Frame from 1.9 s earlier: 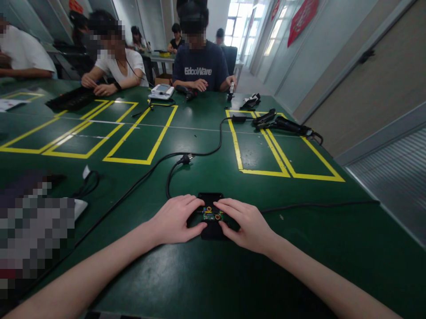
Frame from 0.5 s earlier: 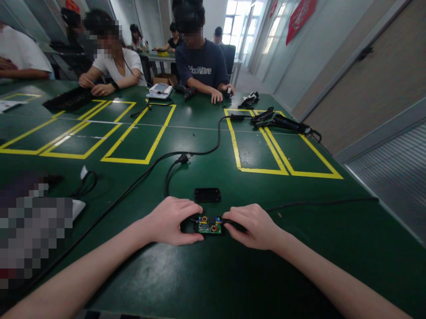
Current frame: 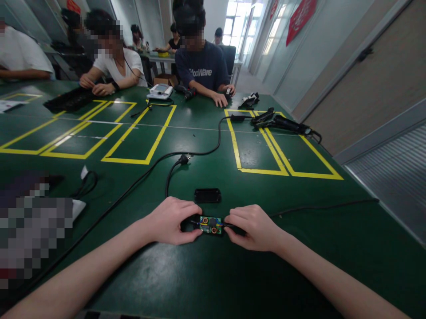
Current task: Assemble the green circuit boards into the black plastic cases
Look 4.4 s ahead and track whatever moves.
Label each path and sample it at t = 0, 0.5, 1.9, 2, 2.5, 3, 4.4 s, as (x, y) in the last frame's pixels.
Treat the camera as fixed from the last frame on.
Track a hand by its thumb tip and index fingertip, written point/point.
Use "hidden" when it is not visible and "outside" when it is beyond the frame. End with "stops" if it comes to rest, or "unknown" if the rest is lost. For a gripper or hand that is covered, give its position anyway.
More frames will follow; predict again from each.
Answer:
black plastic case cover: (208, 195) (208, 195) (208, 195) (203, 191) (210, 203) (211, 211) (211, 222)
left hand: (200, 230)/(200, 220) (201, 227)/(198, 218) (200, 219)/(196, 213) (203, 221)/(201, 197) (206, 233)/(212, 217) (204, 233)/(209, 213) (204, 232)/(204, 225)
right hand: (227, 226)/(228, 230) (224, 220)/(223, 219) (223, 214)/(212, 200) (224, 215)/(213, 207) (224, 217)/(212, 208) (228, 215)/(216, 217) (223, 231)/(215, 222)

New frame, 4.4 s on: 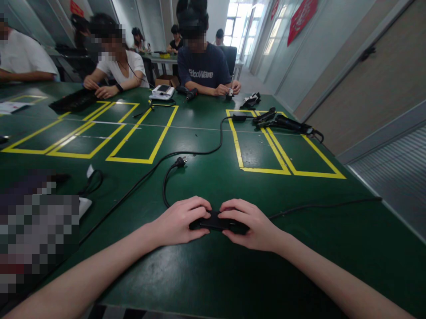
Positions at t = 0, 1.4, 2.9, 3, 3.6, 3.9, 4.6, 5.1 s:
black plastic case base: (214, 228) (215, 223) (239, 205) (260, 182) (344, 155) (336, 159) (319, 169) (311, 174)
black plastic case cover: (214, 220) (216, 219) (240, 199) (261, 173) (348, 142) (342, 148) (331, 160) (325, 166)
left hand: (207, 229)/(207, 223) (213, 226)/(208, 217) (210, 223)/(223, 213) (208, 223)/(222, 216) (209, 227)/(215, 222) stops
right hand: (226, 229)/(218, 220) (219, 227)/(213, 211) (242, 213)/(245, 204) (265, 188)/(269, 186) (358, 146)/(336, 155) unknown

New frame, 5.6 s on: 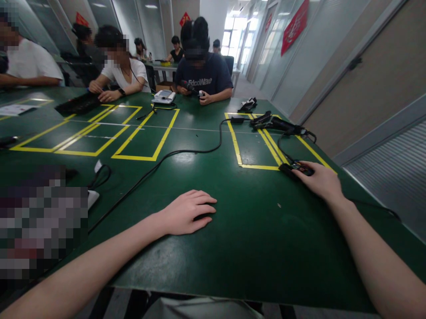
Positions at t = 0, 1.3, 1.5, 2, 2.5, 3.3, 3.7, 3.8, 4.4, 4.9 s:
green circuit board with power cord: (299, 167) (224, 215) (222, 214) (224, 212) (215, 216) (216, 207) (213, 207) (213, 205) (213, 203) (213, 202)
black plastic case base: (290, 171) (221, 228) (218, 214) (218, 214) (218, 214) (212, 216) (214, 214) stops
black plastic case cover: (306, 167) (215, 199) (214, 196) (217, 196) (217, 196) (212, 191) (211, 192) (212, 191) (213, 188) (215, 186)
left hand: (211, 219)/(215, 215) (220, 243)/(221, 204) (216, 245)/(218, 203) (204, 218)/(215, 203) (205, 226)/(216, 199) (202, 212)/(205, 200) (198, 205)/(201, 200) (198, 204)/(202, 198) (202, 208)/(203, 192) (200, 203)/(202, 191)
right hand: (290, 170)/(295, 166) (223, 225)/(214, 201) (222, 223)/(214, 200) (232, 221)/(234, 208) (228, 217)/(234, 223) (222, 230)/(213, 199) (226, 221)/(212, 204) (227, 218)/(212, 203) (227, 213)/(215, 198) (233, 203)/(229, 194)

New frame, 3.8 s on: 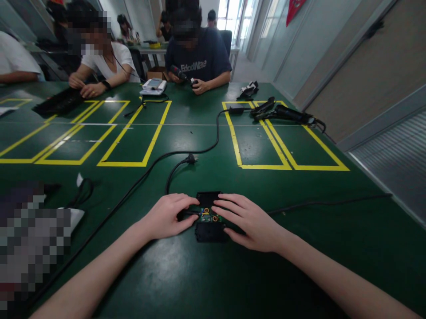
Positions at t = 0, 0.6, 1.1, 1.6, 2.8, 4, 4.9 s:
black plastic case cover: (209, 198) (210, 196) (212, 194) (212, 194) (212, 194) (212, 194) (215, 207)
left hand: (194, 214)/(199, 207) (198, 219)/(199, 199) (196, 214)/(199, 199) (192, 207)/(192, 210) (199, 209)/(191, 218) (201, 206)/(197, 215) (207, 229)/(213, 196)
right hand: (226, 228)/(210, 212) (226, 223)/(212, 207) (233, 212)/(228, 202) (241, 209)/(236, 209) (234, 214)/(228, 216) (228, 214)/(232, 222) (230, 210)/(226, 214)

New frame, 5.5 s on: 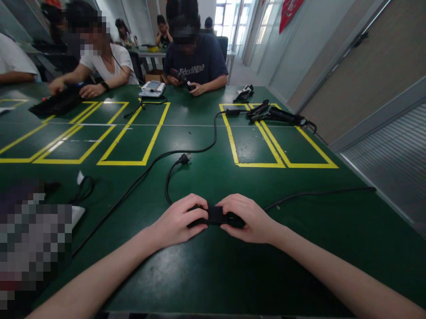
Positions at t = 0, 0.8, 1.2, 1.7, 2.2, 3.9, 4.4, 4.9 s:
black plastic case base: (215, 222) (212, 214) (224, 217) (215, 215) (215, 219) hidden hidden hidden
black plastic case cover: (215, 214) (213, 206) (224, 210) (215, 208) (215, 211) hidden hidden hidden
left hand: (206, 223)/(207, 220) (202, 216)/(211, 201) (213, 214)/(214, 206) (207, 215)/(206, 212) (219, 225)/(209, 215) (215, 207)/(221, 192) stops
right hand: (224, 225)/(222, 219) (216, 217)/(215, 210) (219, 216)/(218, 207) (217, 216)/(217, 209) (222, 217)/(214, 206) unknown

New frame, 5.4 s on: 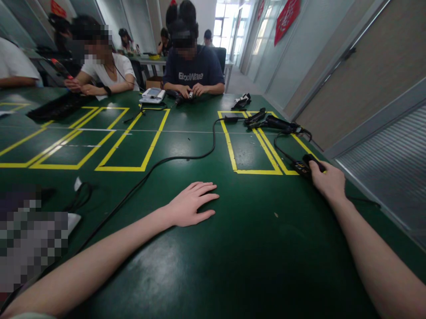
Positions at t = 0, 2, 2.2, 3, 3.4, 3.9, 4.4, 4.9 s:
green circuit board with power cord: (303, 167) hidden (268, 172) (212, 216) (211, 214) (212, 215) (211, 207) (213, 205)
black plastic case base: (302, 172) hidden (260, 175) (207, 241) stops
black plastic case cover: (313, 161) hidden (272, 168) (208, 204) (207, 201) (210, 200) (209, 194) (213, 192)
left hand: (214, 212)/(219, 198) (213, 213)/(219, 198) (213, 211)/(219, 195) (214, 230)/(212, 205) (212, 228)/(211, 205) (213, 230)/(213, 206) (213, 221)/(215, 198) (217, 225)/(215, 199)

